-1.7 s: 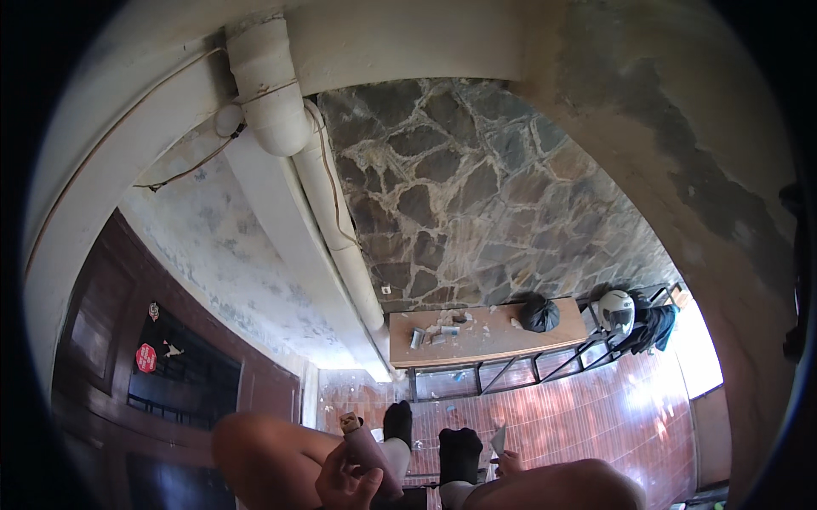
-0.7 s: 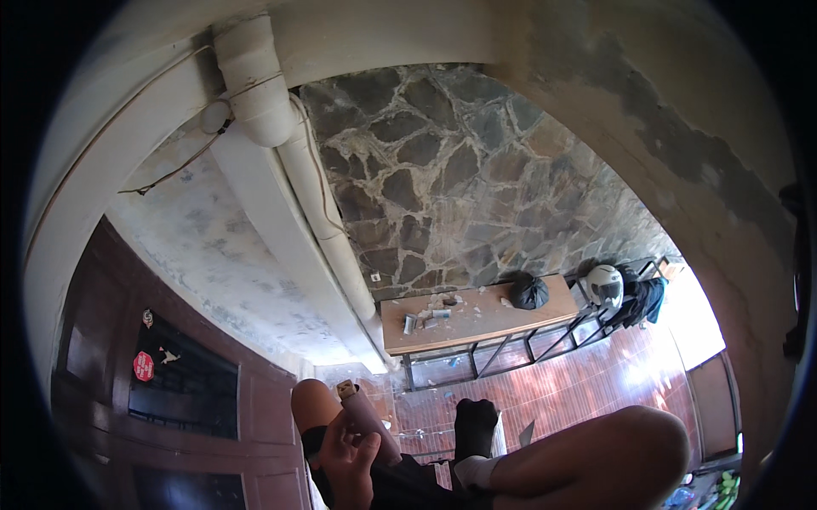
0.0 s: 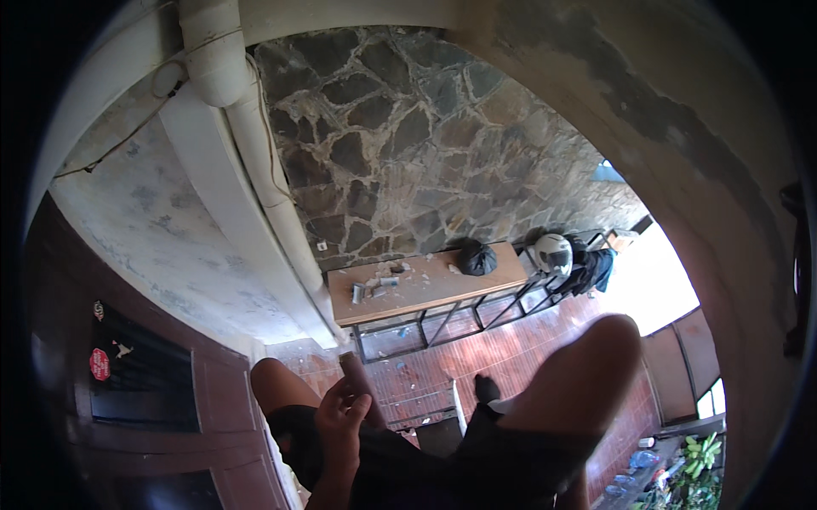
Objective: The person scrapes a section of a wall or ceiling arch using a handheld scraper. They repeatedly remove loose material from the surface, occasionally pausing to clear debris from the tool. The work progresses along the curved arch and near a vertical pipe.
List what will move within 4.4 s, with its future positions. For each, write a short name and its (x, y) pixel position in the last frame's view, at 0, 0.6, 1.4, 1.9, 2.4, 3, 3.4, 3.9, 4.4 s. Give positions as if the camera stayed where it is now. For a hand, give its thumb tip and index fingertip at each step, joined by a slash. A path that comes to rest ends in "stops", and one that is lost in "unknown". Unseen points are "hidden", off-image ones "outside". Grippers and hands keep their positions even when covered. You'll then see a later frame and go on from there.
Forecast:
sanding block wrapped in brown sandpaper: (361, 389) (351, 392) (499, 24) (507, 32) (511, 28) (530, 30) (544, 28) (546, 37) (547, 42)
metal putty scraper: (517, 380) (548, 355) (529, 368) (518, 360) (518, 362) (527, 371) (525, 370) (525, 365) (511, 362)
left hand: (364, 399)/(354, 380) (356, 397)/(347, 386) (498, 19)/(486, 26) (501, 23)/(493, 32) (522, 26)/(508, 36) (523, 20)/(518, 32) (537, 27)/(523, 31) (544, 35)/(534, 36) (561, 42)/(541, 33)
right hand: (583, 412)/(575, 413) (549, 376)/(537, 380) (524, 389)/(510, 397) (513, 380)/(500, 390) (516, 383)/(505, 388) (525, 389)/(512, 395) (524, 387)/(510, 395) (521, 384)/(506, 392) (510, 382)/(501, 387)

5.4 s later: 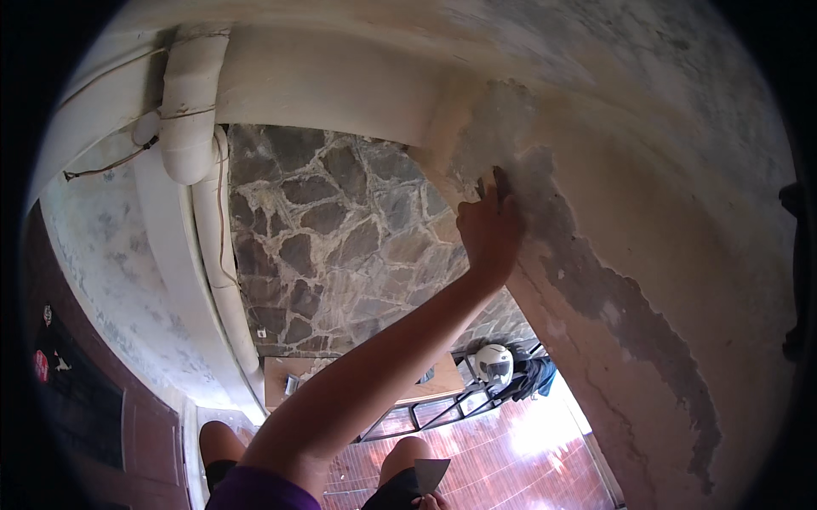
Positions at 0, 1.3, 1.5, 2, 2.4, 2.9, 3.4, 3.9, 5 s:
sanding block wrapped in brown sandpaper: (504, 191) (246, 491) (231, 503) outside (232, 505) (234, 497) (247, 495) (261, 489) (308, 474)
metal putty scraper: (429, 479) (321, 485) (320, 505) (279, 506) outside outside outside hidden hidden
left hand: (505, 200)/(497, 193) (239, 497)/(242, 491) (227, 509)/(227, 493) outside outside/(229, 496) (236, 505)/(230, 486) (250, 503)/(244, 485) (266, 498)/(258, 482) (311, 488)/(299, 473)
right hand: (429, 495)/(415, 502) (351, 496)/(344, 491) (337, 502)/(332, 502) (298, 506)/(294, 502) (312, 506)/(307, 504) outside outside outside (306, 483)/(307, 478)

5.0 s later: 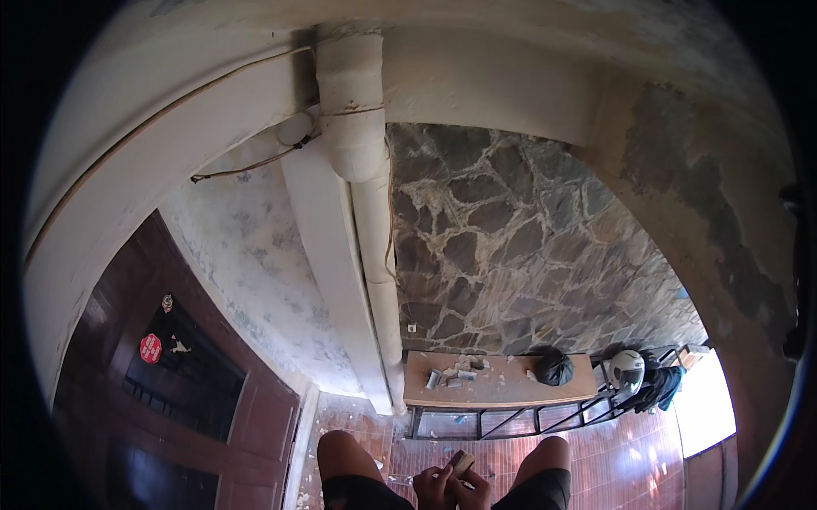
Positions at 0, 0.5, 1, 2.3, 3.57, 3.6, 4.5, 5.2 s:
sanding block wrapped in brown sandpaper: (457, 469) (475, 460) (461, 460) (528, 117) (444, 109) (442, 112) (501, 90) (448, 109)
left hand: (457, 483)/(451, 468) (469, 475)/(471, 452) (463, 446)/(457, 438) (378, 75)/(317, 56) stops
right hand: (452, 478)/(452, 473) (476, 462)/(469, 460) (463, 466)/(462, 454) (516, 131)/(536, 116) (454, 114)/(454, 95) (455, 113)/(456, 94) (488, 105)/(500, 86) (457, 120)/(460, 96)

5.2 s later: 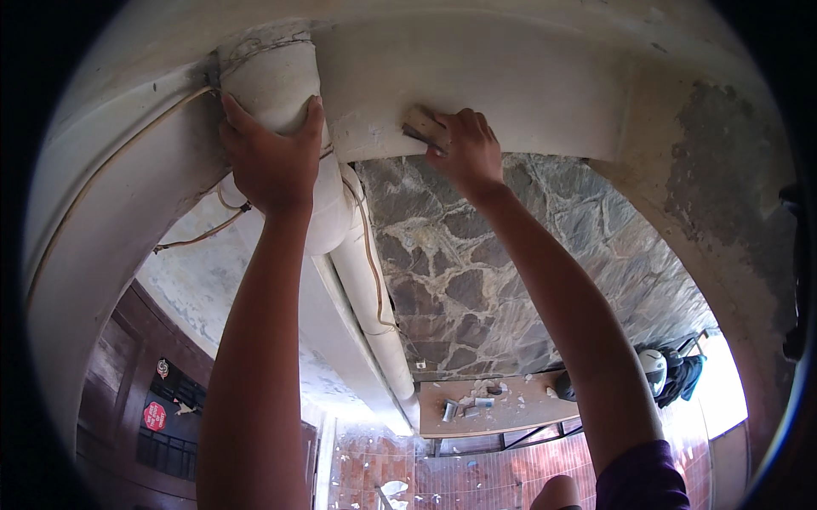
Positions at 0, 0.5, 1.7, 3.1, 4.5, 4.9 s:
sanding block wrapped in brown sandpaper: (430, 130) (423, 109) (387, 136) (480, 130) (411, 108) (418, 116)
right hand: (443, 143)/(444, 110) (430, 126)/(436, 96) (402, 146)/(399, 118) (485, 144)/(489, 112) (413, 132)/(422, 103) (426, 131)/(436, 102)

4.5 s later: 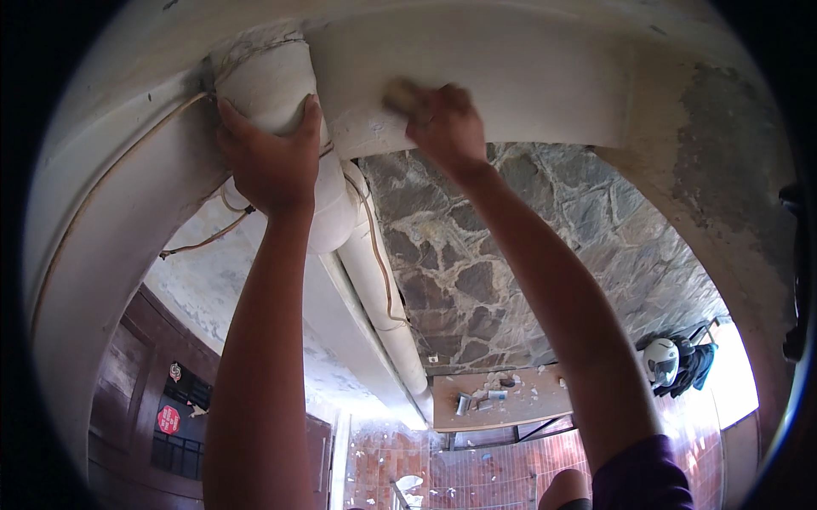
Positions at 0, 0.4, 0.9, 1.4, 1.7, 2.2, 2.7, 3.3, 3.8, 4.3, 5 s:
sanding block wrapped in brown sandpaper: (411, 102) (418, 109) (543, 111) (562, 104) (527, 104) (488, 89) (489, 90) (492, 97) (502, 83) (480, 96) (424, 128)
right hand: (414, 125)/(422, 96) (427, 124)/(436, 94) (528, 124)/(552, 106) (539, 117)/(564, 99) (513, 119)/(537, 101) (472, 110)/(494, 85) (468, 112)/(487, 87) (485, 117)/(500, 90) (490, 108)/(501, 78) (476, 123)/(480, 89) (441, 132)/(428, 103)

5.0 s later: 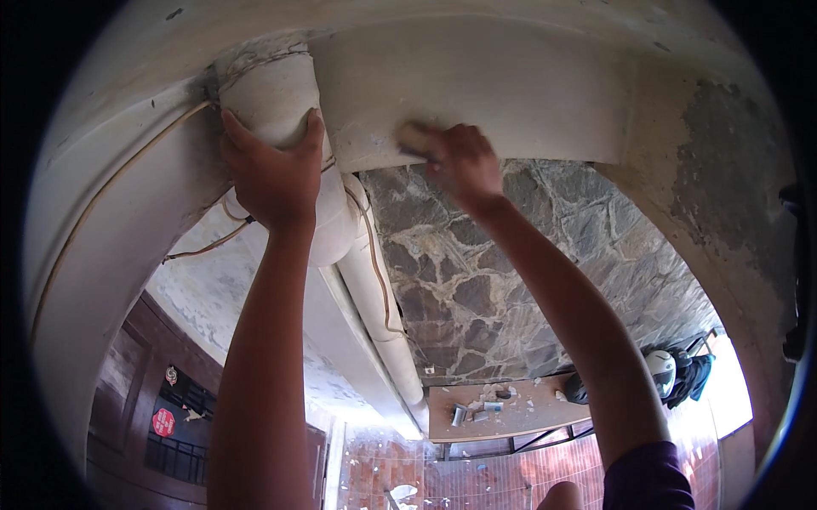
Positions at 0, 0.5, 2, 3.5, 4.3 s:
sanding block wrapped in brown sandpaper: (425, 143) (383, 125) (516, 100) outside outside
left hand: (314, 116)/(224, 117) (315, 116)/(225, 116) (315, 117)/(226, 118) (291, 109)/(215, 113) outside
right hand: (442, 147)/(430, 118) (402, 136)/(387, 104) (492, 123)/(512, 98) outside outside

